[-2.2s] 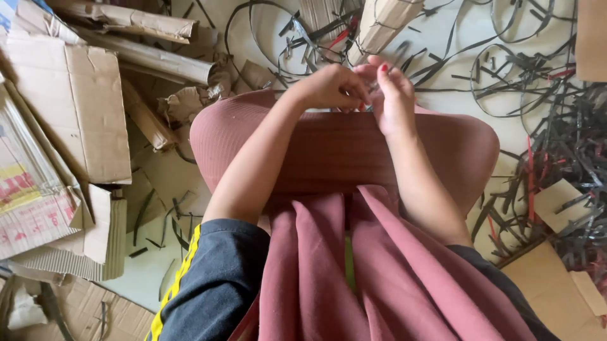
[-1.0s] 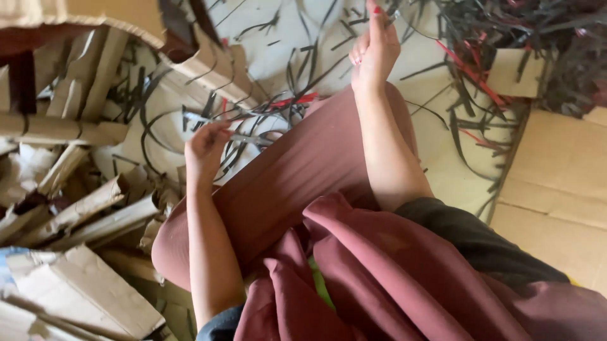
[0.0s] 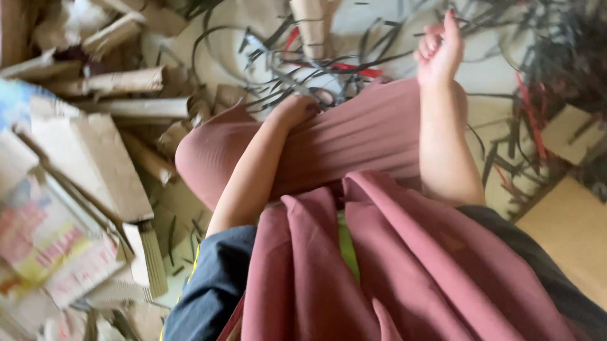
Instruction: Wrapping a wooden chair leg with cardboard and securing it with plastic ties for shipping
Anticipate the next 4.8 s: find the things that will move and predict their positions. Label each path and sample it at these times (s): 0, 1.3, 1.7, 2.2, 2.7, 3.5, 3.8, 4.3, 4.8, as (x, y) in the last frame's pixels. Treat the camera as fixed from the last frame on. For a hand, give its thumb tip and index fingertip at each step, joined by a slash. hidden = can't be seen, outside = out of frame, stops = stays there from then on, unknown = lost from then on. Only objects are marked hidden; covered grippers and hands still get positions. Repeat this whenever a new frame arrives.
metal scissors: (308, 92) (301, 77) (300, 80) (296, 85) hidden hidden hidden hidden hidden
long folded cardboard sleeve: hidden (104, 85) (108, 87) (102, 111) (261, 61) outside outside outside (73, 5)
dark wooden chair partly wrapped in cardboard: (311, 21) (311, 21) (311, 21) (311, 21) (311, 21) (311, 21) (311, 21) outside outside
left hand: (315, 111)/(321, 111) (159, 59)/(108, 74) (126, 49)/(127, 91) (160, 122)/(148, 114) (302, 183)/(301, 171) (95, 57)/(37, 8) outside outside outside
right hand: (450, 12)/(431, 33) (312, 101)/(316, 98) (308, 99)/(313, 100) (305, 104)/(307, 101) (322, 134)/(276, 92) outside outside outside (137, 109)/(133, 67)

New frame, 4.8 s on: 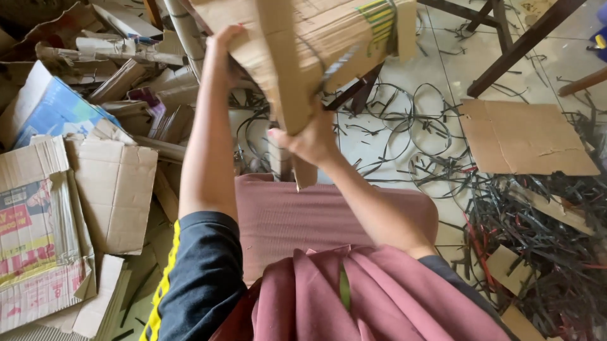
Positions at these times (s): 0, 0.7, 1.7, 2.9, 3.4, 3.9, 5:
long folded cardboard sleeve: (287, 76) outside hidden hidden hidden hidden (451, 158)
dark wooden chair partly wrapped in cardboard: (318, 47) (291, 37) (315, 54) (333, 88) (328, 95) (323, 104) (323, 104)
left hand: (243, 28)/(246, 30) (276, 144)/(257, 128) (277, 135)/(255, 126) (270, 105)/(250, 90) (324, 183)/(327, 166) (336, 189)/(338, 164) (342, 201)/(344, 201)
right hand: (270, 132)/(284, 111) outside unknown

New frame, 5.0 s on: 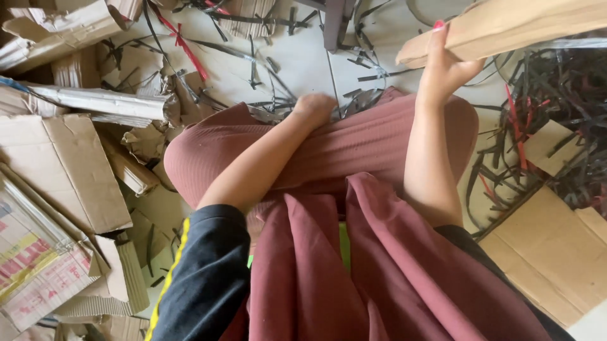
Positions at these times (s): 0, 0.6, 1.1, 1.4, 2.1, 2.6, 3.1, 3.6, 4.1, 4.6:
long folded cardboard sleeve: (498, 30) (515, 3) (475, 1) (347, 18) outside outside outside outside stops
black plastic tie: (356, 98) (366, 40) (454, 61) (407, 45) (393, 29) (362, 16) (341, 66) (340, 28) (349, 32) (366, 26)
left hand: (330, 110)/(334, 106) (354, 71)/(363, 63) (405, 81)/(399, 72) (330, 103)/(329, 77) (336, 44)/(319, 18) (299, 8)/(288, 17) (340, 15)/outside (323, 9)/outside (348, 26)/outside (345, 16)/outside
right hand: (439, 27)/(480, 24) (429, 23)/(456, 12) (404, 47)/(442, 21) (348, 80)/(367, 31) (323, 43)/outside (335, 24)/(359, 2) (345, 22)/outside (330, 21)/outside (342, 23)/outside (337, 22)/outside

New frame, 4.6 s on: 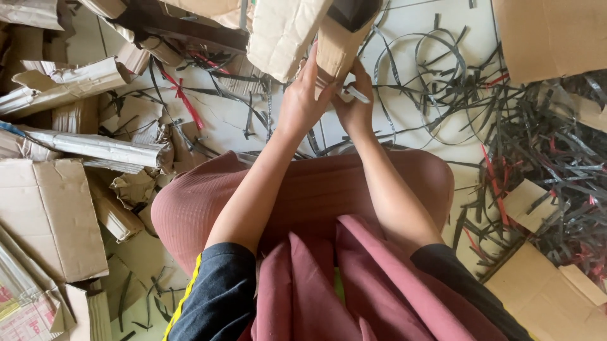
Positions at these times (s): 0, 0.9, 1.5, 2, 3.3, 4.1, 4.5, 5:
long folded cardboard sleeve: (340, 49) (323, 73) (324, 61) (312, 56) (279, 89) stops
dark wooden chair partly wrapped in cardboard: (261, 30) (243, 8) (261, 30) (219, 33) (240, 27) stops
black plastic tie: (353, 92) (337, 105) (339, 99) (325, 104) (357, 103) (366, 99) (370, 93) (366, 67)
left hand: (334, 82)/(314, 44) (265, 28)/(285, 9) (306, 74)/(307, 53) (281, 29)/outside (349, 139)/(337, 93) (300, 122)/(305, 110) (291, 118)/(297, 102) (289, 85)/(277, 59)
right hand: (327, 86)/(346, 56) (325, 93)/(349, 65) (331, 90)/(347, 64) (333, 92)/(348, 64) (372, 100)/(368, 88) (444, 100)/(441, 102) (451, 78)/(450, 78) (403, 50)/(401, 48)

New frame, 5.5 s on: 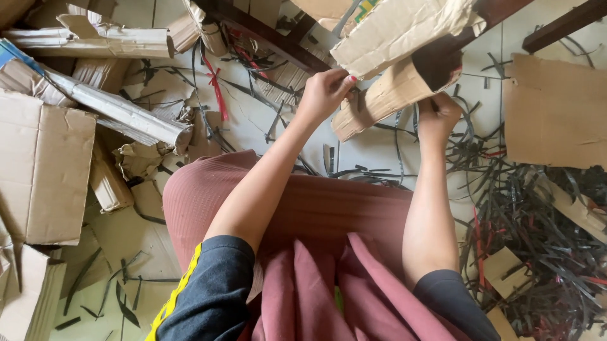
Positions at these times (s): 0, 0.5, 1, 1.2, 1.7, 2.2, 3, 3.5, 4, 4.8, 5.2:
black plastic tie: (370, 106) (387, 100) (392, 101) (391, 96) (414, 101) (416, 100) (405, 102) (402, 104) (393, 101) (392, 100) (406, 105)
left hand: (351, 80)/(348, 88) (334, 78)/(342, 81) (390, 113)/(389, 113) (387, 117)/(390, 116) (398, 108)/(415, 101) (405, 101)/(406, 98) (392, 105)/(407, 92) (391, 107)/(402, 92) (390, 117)/(384, 121) (380, 99)/(384, 112) (393, 108)/(404, 115)
right hand: (423, 96)/(429, 115) (421, 112)/(418, 107) (413, 109)/(407, 106) (415, 110)/(410, 106) (414, 111)/(412, 109) (420, 98)/(421, 104) (415, 108)/(408, 104) (414, 115)/(400, 102) (409, 111)/(401, 110) (415, 97)/(414, 96) (414, 105)/(420, 113)

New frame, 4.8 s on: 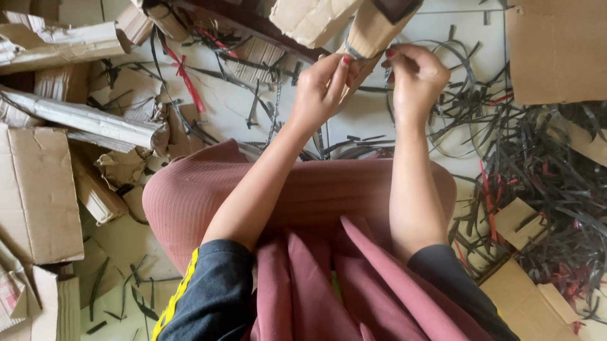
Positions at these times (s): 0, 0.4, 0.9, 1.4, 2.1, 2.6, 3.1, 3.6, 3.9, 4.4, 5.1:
black plastic tie: (364, 57) (377, 61) (364, 48) (371, 57) (366, 52) (362, 53) (381, 56) (379, 59) (385, 51) (379, 49) (368, 54)
left hand: (346, 59)/(356, 73) (360, 68)/(376, 73) (350, 76)/(352, 72) (330, 56)/(355, 49) (346, 58)/(348, 67) (348, 70)/(361, 73) (365, 64)/(377, 66) (360, 52)/(374, 56) (362, 54)/(376, 47) (361, 62)/(374, 52) (364, 65)/(358, 58)
right hand: (393, 48)/(390, 47) (389, 58)/(397, 67) (396, 45)/(410, 54) (404, 57)/(404, 65) (399, 44)/(403, 57) (387, 42)/(394, 49) (389, 59)/(385, 70) (377, 64)/(374, 73) (382, 57)/(396, 57) (382, 55)/(380, 56) (385, 57)/(377, 60)

